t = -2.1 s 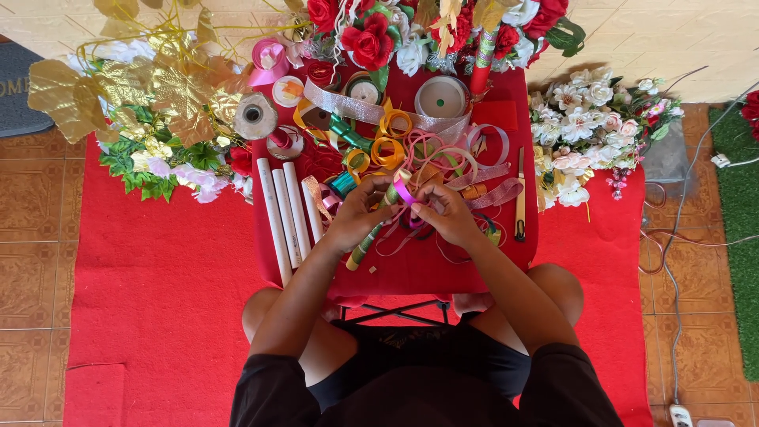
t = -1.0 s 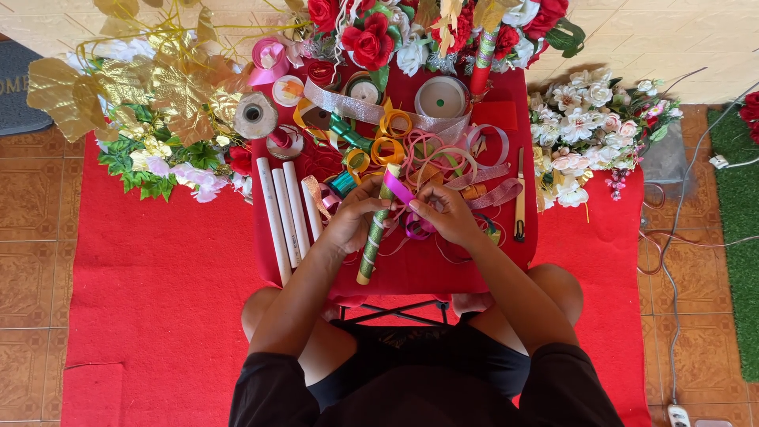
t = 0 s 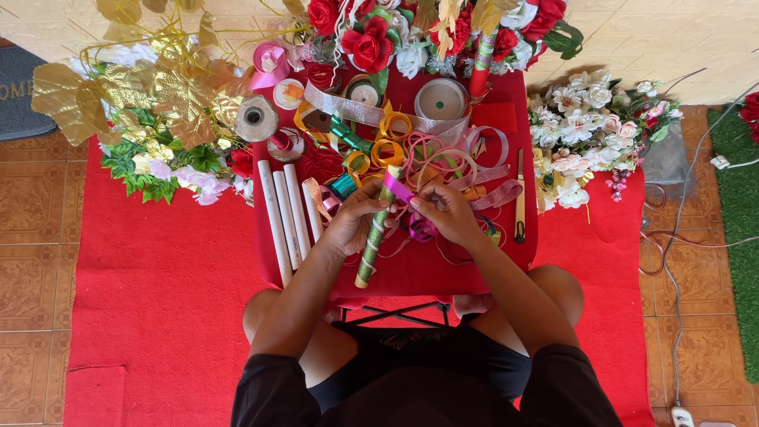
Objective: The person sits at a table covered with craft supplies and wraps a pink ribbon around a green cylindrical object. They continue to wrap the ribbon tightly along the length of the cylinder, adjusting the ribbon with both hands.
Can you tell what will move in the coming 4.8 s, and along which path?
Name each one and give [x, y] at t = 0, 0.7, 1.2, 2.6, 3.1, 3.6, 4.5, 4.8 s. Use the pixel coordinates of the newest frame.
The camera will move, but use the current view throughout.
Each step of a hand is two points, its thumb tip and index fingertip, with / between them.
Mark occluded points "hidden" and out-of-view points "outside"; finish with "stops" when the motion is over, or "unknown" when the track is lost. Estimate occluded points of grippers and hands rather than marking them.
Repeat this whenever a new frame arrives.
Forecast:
green-wrapped cylinder: [377, 227] [377, 222] [376, 220] [360, 212] [355, 210] [356, 210] [361, 211] [362, 210]
left hand: [388, 207]/[396, 183] [392, 200]/[390, 171] [388, 196]/[385, 167] [368, 189]/[367, 160] [367, 188]/[363, 156] [363, 187]/[363, 157] [364, 187]/[367, 168] [365, 186]/[369, 168]
right hand: [412, 203]/[417, 208] [411, 200]/[414, 206] [409, 200]/[412, 206] [416, 206]/[426, 217] [419, 211]/[430, 223] [420, 204]/[429, 218] [417, 201]/[424, 216] [414, 202]/[420, 217]

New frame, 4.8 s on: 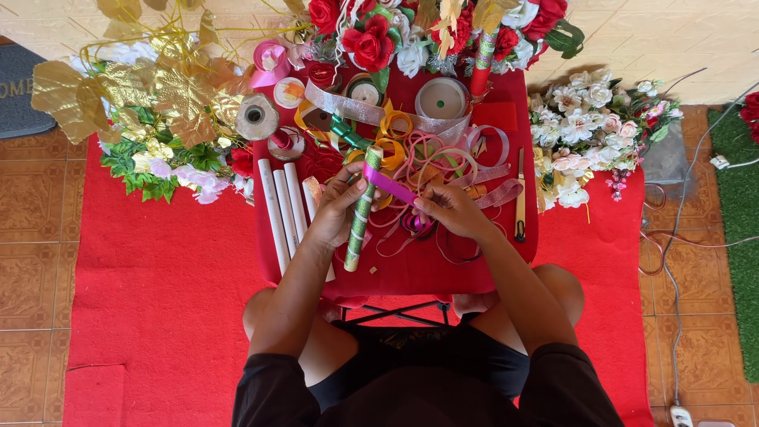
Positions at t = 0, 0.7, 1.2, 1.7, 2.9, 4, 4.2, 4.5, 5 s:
green-wrapped cylinder: [363, 209] [361, 211] [365, 207] [368, 210] [388, 225] [397, 212] [396, 211] [380, 220] [376, 221]
magenta-pink satin ribbon: [396, 189] [393, 189] [394, 190] [395, 192] [407, 207] [408, 202] [408, 202] [398, 201] [399, 206]
left hand: [366, 185]/[370, 167] [371, 186]/[371, 168] [370, 181]/[378, 169] [376, 186]/[379, 173] [410, 217]/[411, 203] [413, 212]/[406, 197] [413, 211]/[406, 197] [398, 197]/[400, 191] [392, 191]/[397, 193]
right hand: [414, 201]/[421, 216] [411, 202]/[417, 218] [411, 203]/[418, 216] [410, 203]/[415, 217] [421, 197]/[424, 194] [421, 188]/[421, 173] [423, 188]/[425, 172] [407, 206]/[415, 165] [402, 217]/[407, 210]

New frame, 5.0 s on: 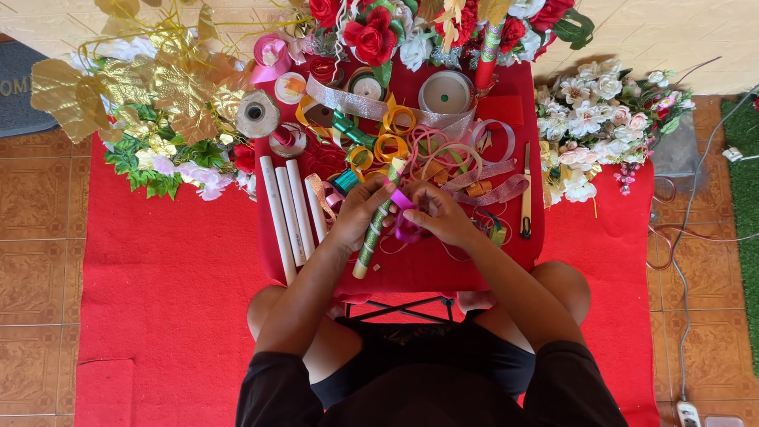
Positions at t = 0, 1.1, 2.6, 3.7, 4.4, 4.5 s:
green-wrapped cylinder: [378, 219] [380, 215] [377, 209] [377, 207] [375, 206] [371, 201]
magenta-pink satin ribbon: [402, 204] [402, 190] [399, 195] [398, 194] [396, 193] [387, 184]
left hand: [395, 189]/[399, 190] [384, 177]/[392, 177] [381, 181]/[391, 176] [381, 177]/[389, 177] [382, 176]/[387, 179] [373, 168]/[378, 174]
right hand: [405, 215]/[410, 208] [411, 200]/[410, 205] [411, 207]/[415, 211] [412, 208]/[417, 216] [409, 206]/[414, 186] [405, 209]/[413, 175]

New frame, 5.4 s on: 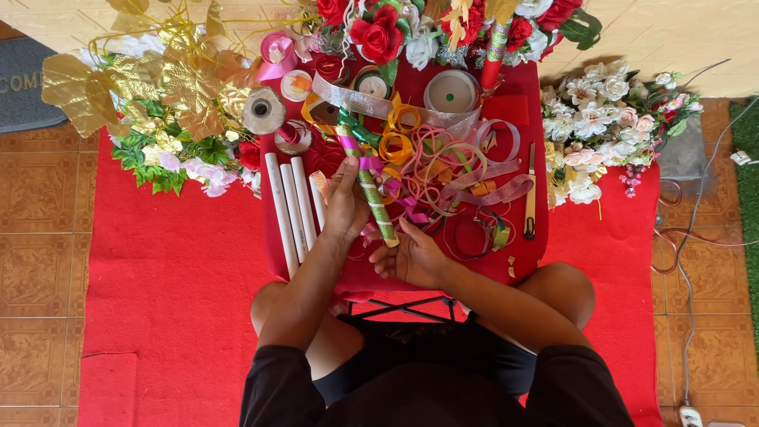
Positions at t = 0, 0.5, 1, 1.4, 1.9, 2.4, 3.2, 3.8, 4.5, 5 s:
green-wrapped cylinder: [366, 185] [376, 181] [378, 176] [383, 180] [381, 178] [374, 186] [387, 189] [385, 185] [382, 181] [382, 179]
magenta-pink satin ribbon: [370, 165] [372, 163] [374, 163] [379, 165] [378, 166] [367, 168] [384, 177] stops
left hand: [353, 158]/[364, 161] [361, 159]/[367, 151] [370, 166]/[367, 147] [368, 170]/[367, 152] [372, 169]/[369, 149] [356, 171]/[360, 155] [370, 184]/[372, 165] [376, 179]/[374, 150] [382, 181]/[379, 151] [382, 182]/[380, 152]
right hand: [404, 218]/[373, 239] [411, 217]/[396, 233] [417, 211]/[417, 193] [437, 192]/[419, 217] [423, 212]/[412, 199] [446, 188]/[428, 186] [449, 187]/[414, 209] [429, 198]/[422, 228] [422, 211]/[415, 196] [421, 211]/[419, 194]

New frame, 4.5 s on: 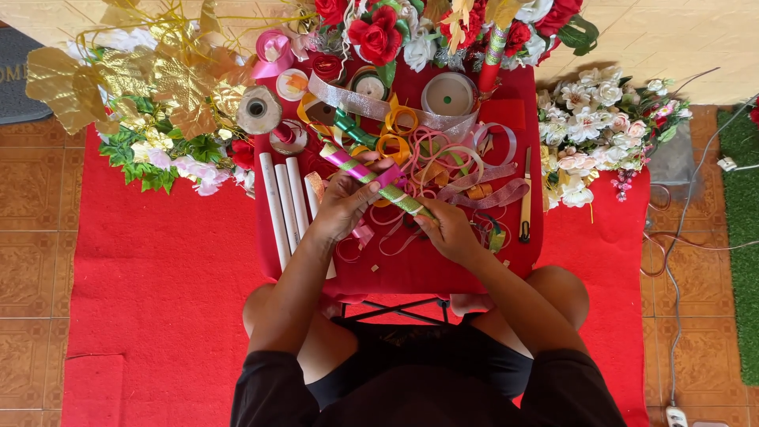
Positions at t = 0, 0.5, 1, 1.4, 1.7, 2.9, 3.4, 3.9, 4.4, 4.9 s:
right hand: [419, 215]/[412, 199] [418, 214]/[416, 197] [415, 216]/[417, 196] [434, 202]/[404, 212] [426, 202]/[406, 220] [409, 222]/[409, 196] [433, 206]/[408, 210] [422, 209]/[407, 224] [419, 216]/[408, 199] [425, 204]/[412, 192]

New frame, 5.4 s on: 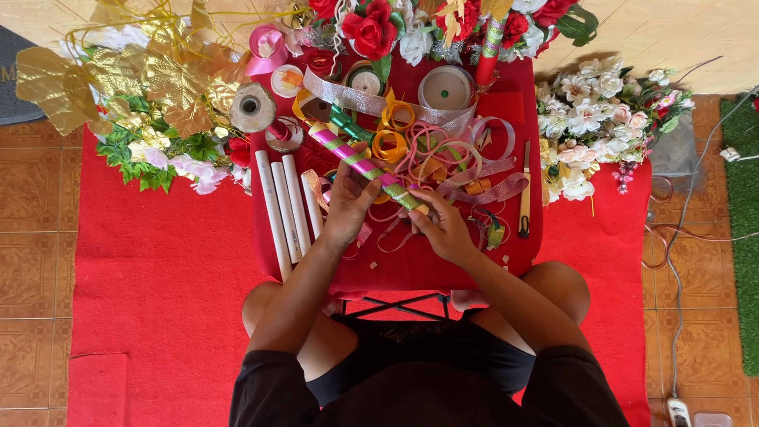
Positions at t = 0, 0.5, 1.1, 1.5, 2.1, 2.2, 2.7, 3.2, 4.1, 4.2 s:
right hand: [414, 214]/[409, 191] [410, 212]/[407, 187] [410, 214]/[409, 190] [408, 220]/[411, 189] [426, 199]/[410, 196] [425, 201]/[412, 194] [419, 208]/[418, 187] [417, 206]/[417, 185] [412, 210]/[411, 187] [410, 213]/[415, 188]

